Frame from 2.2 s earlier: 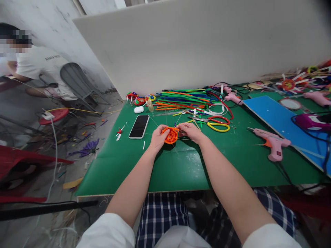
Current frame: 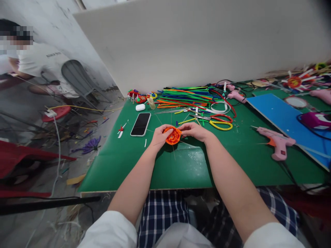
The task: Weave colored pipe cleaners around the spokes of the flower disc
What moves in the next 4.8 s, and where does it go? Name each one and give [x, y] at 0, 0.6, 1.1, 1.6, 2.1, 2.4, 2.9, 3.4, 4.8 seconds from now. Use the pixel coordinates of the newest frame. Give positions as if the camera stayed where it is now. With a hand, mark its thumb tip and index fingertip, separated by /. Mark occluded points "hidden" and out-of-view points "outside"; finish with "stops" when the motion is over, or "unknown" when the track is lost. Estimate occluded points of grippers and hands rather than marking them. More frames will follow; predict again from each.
orange woven flower disc with white spokes: [173, 136] [171, 134] [170, 133] [170, 132] [171, 131] [170, 132] [172, 134] [167, 133] [169, 167]
scissors with red and yellow handles: [213, 121] [213, 121] [213, 121] [213, 121] [213, 121] [213, 121] [214, 121] [213, 143] [188, 180]
left hand: [173, 130]/[174, 128] [172, 128]/[172, 126] [170, 127]/[170, 125] [169, 126]/[170, 124] [169, 126]/[169, 123] [169, 126]/[169, 124] [172, 129]/[172, 126] [165, 127]/[166, 124] [163, 156]/[164, 151]
right hand: [182, 134]/[177, 130] [180, 133]/[175, 127] [178, 131]/[173, 125] [177, 129]/[173, 126] [180, 128]/[176, 124] [206, 120]/[203, 117] [222, 124]/[219, 120] [212, 150]/[211, 139] [186, 182]/[186, 175]

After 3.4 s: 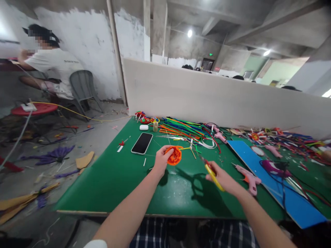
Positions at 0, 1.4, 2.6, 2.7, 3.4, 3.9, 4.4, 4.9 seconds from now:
orange woven flower disc with white spokes: [174, 155] [177, 183] [181, 184] [180, 183] [179, 188] [185, 195] [188, 199] [188, 202]
scissors with red and yellow handles: [209, 169] [191, 199] [192, 201] [193, 200] [204, 177] stops
left hand: [173, 150]/[173, 148] [174, 173]/[173, 169] [177, 173]/[177, 170] [177, 173]/[177, 170] [178, 178]/[178, 173] [184, 183]/[186, 179] [188, 187]/[190, 184] [190, 191]/[194, 189]
right hand: [206, 177]/[206, 167] [185, 204]/[184, 198] [184, 204]/[186, 205] [185, 204]/[188, 210] [206, 181]/[208, 176] [194, 182]/[191, 181] [197, 188]/[196, 187] [197, 189]/[198, 191]

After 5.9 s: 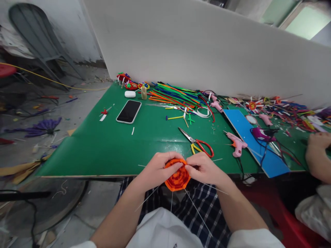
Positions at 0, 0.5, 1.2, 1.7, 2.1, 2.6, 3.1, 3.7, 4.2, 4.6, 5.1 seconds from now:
orange woven flower disc with white spokes: [177, 174] [174, 173] [173, 162] [169, 159] [172, 159] [179, 151] [182, 148] [176, 149] [174, 150] [178, 153] [185, 143]
left hand: [181, 164]/[185, 164] [179, 163]/[180, 162] [171, 162]/[164, 176] [169, 155]/[166, 167] [171, 162]/[167, 180] [171, 154]/[174, 168] [167, 154]/[178, 162] [174, 150]/[171, 159] [171, 150]/[166, 161] [176, 150]/[174, 158] [184, 157]/[182, 161]
right hand: [186, 167]/[197, 172] [184, 167]/[192, 171] [182, 160]/[191, 167] [178, 160]/[184, 167] [178, 157]/[183, 164] [186, 150]/[187, 159] [188, 148]/[186, 155] [179, 153]/[180, 161] [190, 157]/[189, 164] [182, 160]/[185, 167] [186, 150]/[187, 160]

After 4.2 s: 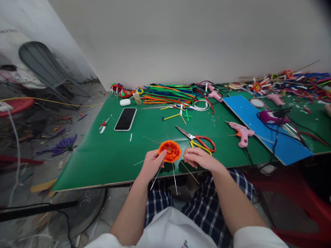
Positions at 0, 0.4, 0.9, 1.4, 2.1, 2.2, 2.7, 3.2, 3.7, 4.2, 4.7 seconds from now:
orange woven flower disc with white spokes: [170, 151] [175, 152] [180, 142] [178, 145] [183, 147] [183, 147] [184, 147] [184, 146] [180, 149] [179, 147] [175, 147]
left hand: [167, 151]/[163, 162] [171, 151]/[172, 158] [180, 156]/[180, 161] [176, 150]/[174, 161] [178, 153]/[178, 164] [178, 152]/[178, 163] [180, 153]/[180, 161] [181, 151]/[180, 158] [178, 153]/[178, 162] [176, 151]/[177, 159] [175, 150]/[175, 156]
right hand: [186, 155]/[187, 162] [179, 160]/[184, 166] [181, 149]/[184, 159] [184, 152]/[188, 159] [181, 149]/[182, 155] [181, 149]/[183, 155] [181, 148]/[179, 153] [181, 147]/[182, 156] [181, 148]/[178, 158] [182, 148]/[180, 154] [180, 150]/[179, 158]

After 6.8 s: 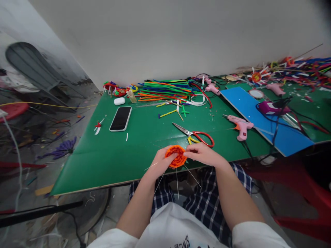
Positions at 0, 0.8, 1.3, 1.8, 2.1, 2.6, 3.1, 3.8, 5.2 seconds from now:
orange woven flower disc with white spokes: [176, 156] [179, 161] [178, 156] [177, 160] [181, 153] [177, 149] [181, 132] [176, 146] [181, 150]
left hand: [176, 152]/[179, 149] [179, 159]/[184, 157] [177, 155]/[181, 151] [175, 151]/[178, 150] [177, 155]/[179, 149] [164, 150]/[167, 143] [153, 149]/[154, 144] [172, 154]/[167, 141] [172, 150]/[169, 135]
right hand: [191, 150]/[192, 156] [183, 156]/[190, 160] [184, 151]/[190, 158] [182, 153]/[192, 159] [186, 150]/[193, 156] [187, 150]/[184, 154] [189, 144]/[187, 150] [187, 149]/[185, 147] [192, 143]/[185, 143]

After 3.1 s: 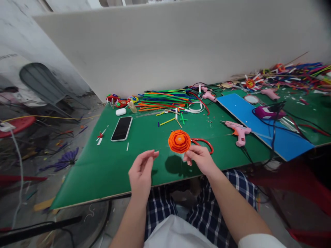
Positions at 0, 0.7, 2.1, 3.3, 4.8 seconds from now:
orange woven flower disc with white spokes: [179, 141] [175, 155] [179, 159] [161, 145] [160, 140]
left hand: [152, 159]/[153, 154] [170, 163]/[165, 151] [170, 160]/[167, 145] [152, 143]/[155, 134] [161, 144]/[158, 118]
right hand: [187, 153]/[185, 159] [185, 157]/[183, 156] [189, 151]/[183, 151] [171, 136]/[168, 136] [169, 139]/[166, 136]

